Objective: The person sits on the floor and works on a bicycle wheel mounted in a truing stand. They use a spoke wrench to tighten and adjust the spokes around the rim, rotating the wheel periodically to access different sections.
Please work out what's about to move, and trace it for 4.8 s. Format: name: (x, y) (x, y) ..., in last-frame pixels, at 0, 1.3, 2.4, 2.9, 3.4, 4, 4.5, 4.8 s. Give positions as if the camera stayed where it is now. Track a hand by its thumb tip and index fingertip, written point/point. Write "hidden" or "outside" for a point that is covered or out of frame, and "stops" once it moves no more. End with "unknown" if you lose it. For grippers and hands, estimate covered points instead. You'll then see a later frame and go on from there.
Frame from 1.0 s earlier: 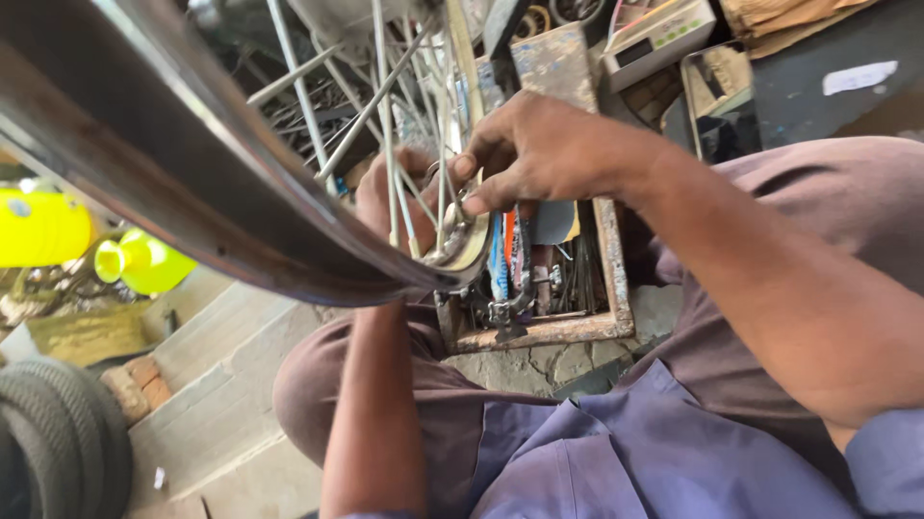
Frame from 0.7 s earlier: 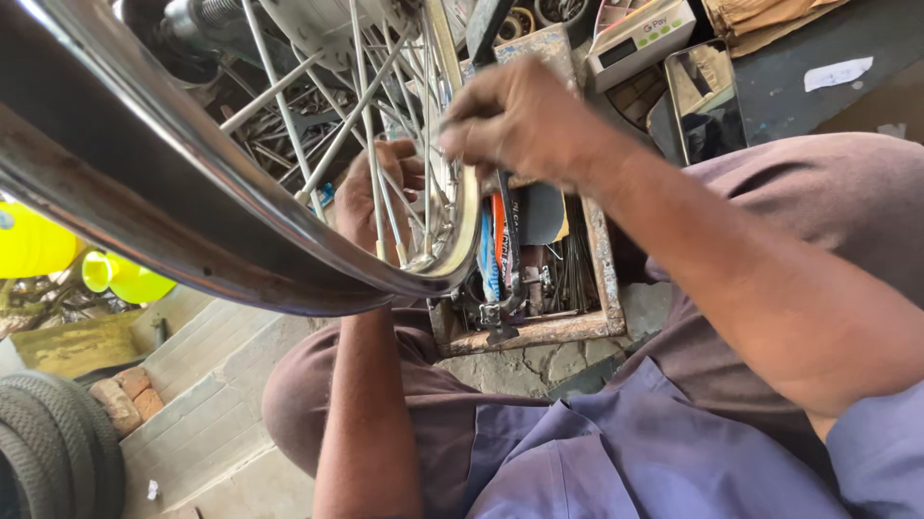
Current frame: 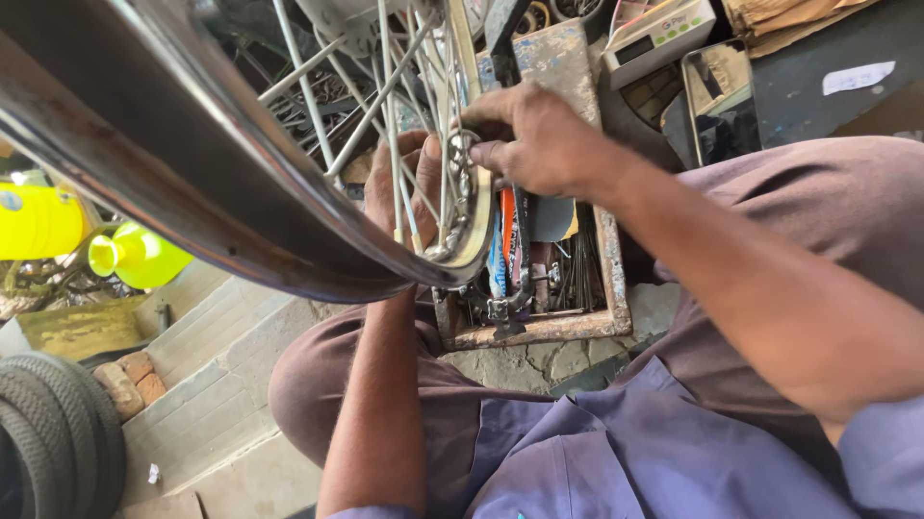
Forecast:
left hand: (435, 141)/(423, 139) (430, 147)/(396, 119) (443, 151)/(444, 129) (446, 153)/(443, 140) (451, 161)/(431, 135) (444, 152)/(432, 154) (417, 165)/(401, 135) (441, 154)/(439, 137)
right hand: (464, 158)/(453, 114) (476, 153)/(464, 133) (476, 171)/(457, 124) (464, 183)/(459, 132) (459, 180)/(450, 146) (462, 175)/(468, 130) (462, 145)/(462, 117) (465, 168)/(454, 124)

